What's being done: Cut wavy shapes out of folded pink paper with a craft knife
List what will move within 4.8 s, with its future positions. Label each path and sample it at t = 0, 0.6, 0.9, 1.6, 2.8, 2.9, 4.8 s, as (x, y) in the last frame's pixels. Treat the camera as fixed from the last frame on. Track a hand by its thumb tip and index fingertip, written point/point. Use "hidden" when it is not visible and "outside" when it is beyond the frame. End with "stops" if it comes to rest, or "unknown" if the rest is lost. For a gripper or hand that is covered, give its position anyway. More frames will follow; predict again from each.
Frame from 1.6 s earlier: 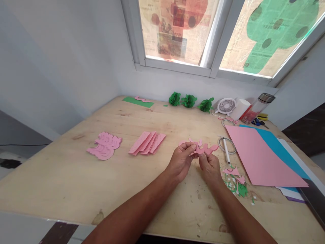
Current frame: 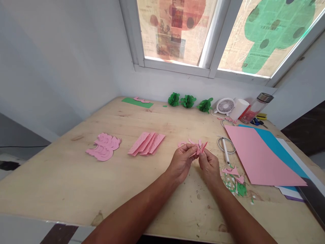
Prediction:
pink wavy paper cutout: (200, 148) (199, 147) (200, 147) (191, 148) (198, 151) stops
small dark craft snips: hidden (210, 156) (214, 155) (207, 147) (216, 146) (216, 146) (220, 146)
left hand: (198, 148)/(197, 149) (193, 145)/(190, 144) (193, 145)/(190, 144) (185, 142)/(183, 139) (191, 157)/(193, 157) (191, 157)/(192, 158) (212, 150)/(211, 152)
right hand: (200, 152)/(197, 160) (211, 145)/(208, 156) (217, 144)/(213, 156) (203, 149)/(201, 154) (211, 145)/(208, 149) (210, 146)/(207, 149) (214, 147)/(212, 152)

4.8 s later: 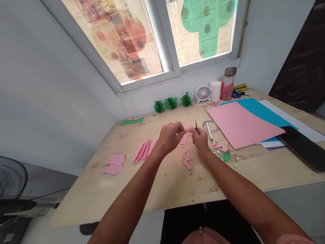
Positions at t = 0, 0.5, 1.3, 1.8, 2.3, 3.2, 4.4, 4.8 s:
pink wavy paper cutout: (184, 139) (184, 139) (184, 139) (184, 139) (184, 139) (177, 140) stops
small dark craft snips: (197, 127) (194, 130) (190, 133) (189, 134) (189, 133) (194, 130) (189, 133) (189, 133)
scalloped pink paper offcut: (187, 159) (187, 159) (187, 159) (189, 161) (194, 158) (217, 148) stops
narrow pink paper offcut: (188, 129) (197, 135) (211, 146) stops

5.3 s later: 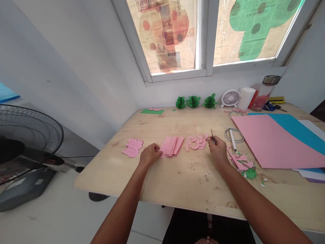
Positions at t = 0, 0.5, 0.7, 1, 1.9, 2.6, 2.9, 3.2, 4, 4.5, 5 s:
small dark craft snips: (213, 138) (213, 139) (213, 139) (213, 139) (207, 138) (209, 139) (208, 142) (208, 144) (201, 146) stops
left hand: (160, 153)/(159, 152) (159, 154)/(158, 153) (159, 154)/(159, 151) (160, 153)/(161, 149) (195, 138)/(191, 138) (194, 137)/(192, 141) (195, 133)/(192, 138) (196, 129)/(195, 133) (197, 132)/(196, 134) unknown
right hand: (207, 138)/(207, 142) (207, 138)/(207, 143) (207, 139)/(206, 143) (207, 139)/(207, 143) (201, 140)/(201, 144) (202, 140)/(204, 144) (207, 136)/(203, 140) (209, 135)/(203, 141) (202, 138)/(198, 148) stops

